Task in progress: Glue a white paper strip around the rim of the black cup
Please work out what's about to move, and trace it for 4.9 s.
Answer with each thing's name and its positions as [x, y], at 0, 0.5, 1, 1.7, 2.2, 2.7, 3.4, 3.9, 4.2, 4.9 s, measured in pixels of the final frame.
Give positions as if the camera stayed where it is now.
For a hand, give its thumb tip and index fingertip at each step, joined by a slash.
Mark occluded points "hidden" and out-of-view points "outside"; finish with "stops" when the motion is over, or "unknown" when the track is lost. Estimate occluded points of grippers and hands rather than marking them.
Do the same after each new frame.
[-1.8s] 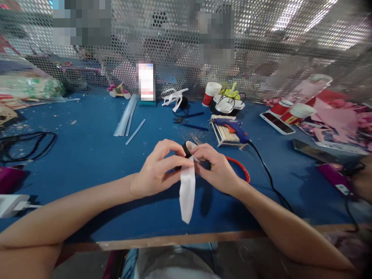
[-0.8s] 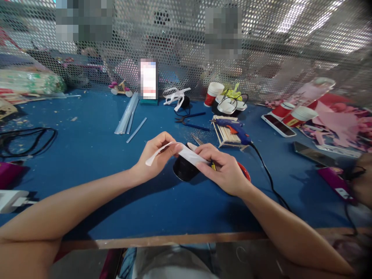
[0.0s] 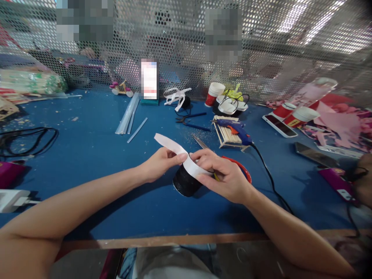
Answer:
black cup: [187, 179] [183, 172] [184, 170] [184, 170] [184, 168] [185, 169] [184, 167] [184, 162] [187, 160] [182, 171]
white paper strip: [184, 156] [185, 154] [184, 152] [182, 150] [184, 151] [185, 153] [183, 149] [179, 149] [182, 152] [187, 157]
left hand: [189, 155]/[187, 157] [185, 149]/[198, 160] [185, 151]/[194, 158] [185, 153]/[189, 157] [184, 150]/[194, 154] [183, 148]/[197, 159] [186, 155]/[191, 153] [189, 162]/[189, 142] [183, 153]/[184, 152] [187, 154]/[190, 154]
right hand: [199, 178]/[199, 179] [194, 177]/[195, 172] [195, 171]/[204, 174] [196, 168]/[200, 172] [193, 174]/[199, 170] [196, 170]/[201, 174] [195, 169]/[199, 172] [194, 166]/[198, 170] [195, 165]/[199, 169] [194, 174]/[199, 179]

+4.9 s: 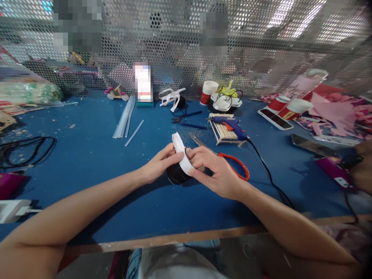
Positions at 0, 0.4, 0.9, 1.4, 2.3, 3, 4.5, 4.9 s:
black cup: [178, 170] [180, 168] [180, 168] [183, 170] [178, 166] [177, 168] [183, 159] [178, 160]
white paper strip: [183, 156] [184, 155] [183, 153] [183, 152] [184, 153] [184, 157] [179, 166] [176, 147]
left hand: [183, 153]/[186, 153] [179, 146]/[192, 161] [180, 147]/[191, 160] [185, 154]/[189, 154] [174, 144]/[194, 163] [175, 145]/[194, 164] [187, 173]/[186, 147] [172, 147]/[179, 143]
right hand: [190, 172]/[195, 176] [201, 157]/[191, 164] [195, 158]/[195, 166] [192, 158]/[195, 168] [195, 160]/[195, 167] [197, 165]/[197, 169] [188, 176]/[194, 178] [205, 164]/[194, 150]

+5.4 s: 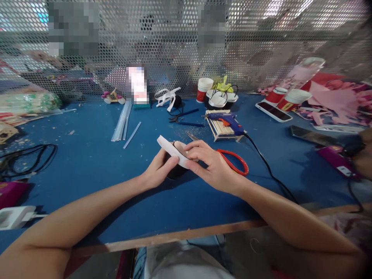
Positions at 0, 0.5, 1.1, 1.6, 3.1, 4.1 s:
black cup: [177, 164] [178, 165] [176, 162] [179, 147] [176, 158] [173, 152]
white paper strip: [174, 152] [175, 151] [175, 146] [188, 164] [181, 167] [178, 160]
blue hot glue gun: [228, 121] [228, 121] [228, 121] [228, 121] [227, 113] [216, 149]
left hand: [176, 156]/[179, 149] [183, 162]/[181, 142] [177, 154]/[179, 136] [186, 175]/[190, 168] [181, 176]/[179, 149] [177, 167]/[177, 143]
right hand: [186, 163]/[189, 168] [187, 160]/[191, 166] [187, 165]/[190, 167] [188, 157]/[188, 159] [231, 122]/[235, 116] [213, 159]/[213, 163]

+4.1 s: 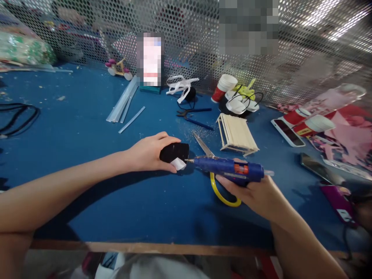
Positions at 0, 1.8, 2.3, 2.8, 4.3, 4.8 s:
black cup: [174, 153] [175, 154] [177, 156] [178, 158] [179, 159] [177, 156]
white paper strip: [178, 164] [180, 163] [181, 167] [182, 170] [182, 173] [183, 167]
blue hot glue gun: [232, 168] [238, 166] [238, 164] [239, 163] hidden [241, 166]
left hand: [176, 171]/[181, 143] [179, 174]/[183, 144] [178, 175]/[184, 145] [179, 177]/[185, 147] stops
right hand: [222, 176]/[220, 179] [223, 176]/[221, 179] [222, 173]/[217, 170] [223, 174]/[218, 170] unknown

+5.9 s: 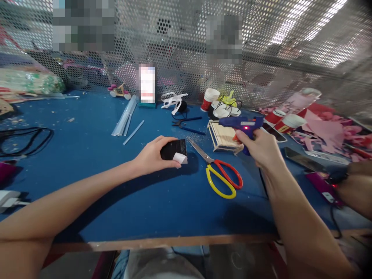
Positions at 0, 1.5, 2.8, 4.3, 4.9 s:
black cup: [174, 150] [182, 161] [177, 181] [173, 176] [173, 173]
blue hot glue gun: [243, 126] [229, 136] stops
left hand: [180, 167]/[178, 140] [180, 160]/[182, 155] [183, 161]/[174, 159] [182, 155]/[185, 166] [185, 163]/[185, 165]
right hand: [235, 132]/[238, 138] [192, 164]/[193, 166] [191, 183]/[194, 186] [188, 175]/[190, 179] [185, 174]/[187, 178]

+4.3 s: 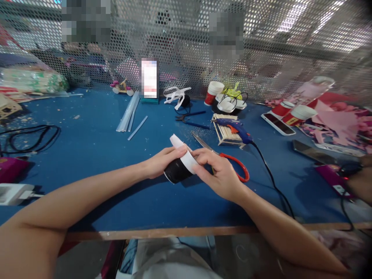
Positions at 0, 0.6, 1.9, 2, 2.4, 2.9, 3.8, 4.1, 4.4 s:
white paper strip: [185, 154] [184, 155] [187, 158] [188, 160] [188, 163] [189, 160] [192, 157] stops
left hand: [187, 148]/[191, 159] [191, 156]/[191, 158] [188, 150]/[180, 153] [188, 151]/[179, 153] [189, 155]/[190, 151] [188, 150]/[194, 155] [186, 145]/[191, 157] [187, 147]/[193, 156] [182, 143]/[195, 158]
right hand: [194, 167]/[196, 171] [191, 166]/[193, 171] [194, 166]/[195, 170] [194, 167]/[195, 173] [194, 172]/[196, 177] [195, 167]/[198, 172] [189, 168]/[194, 163] [193, 163]/[196, 167] [190, 168]/[195, 163]

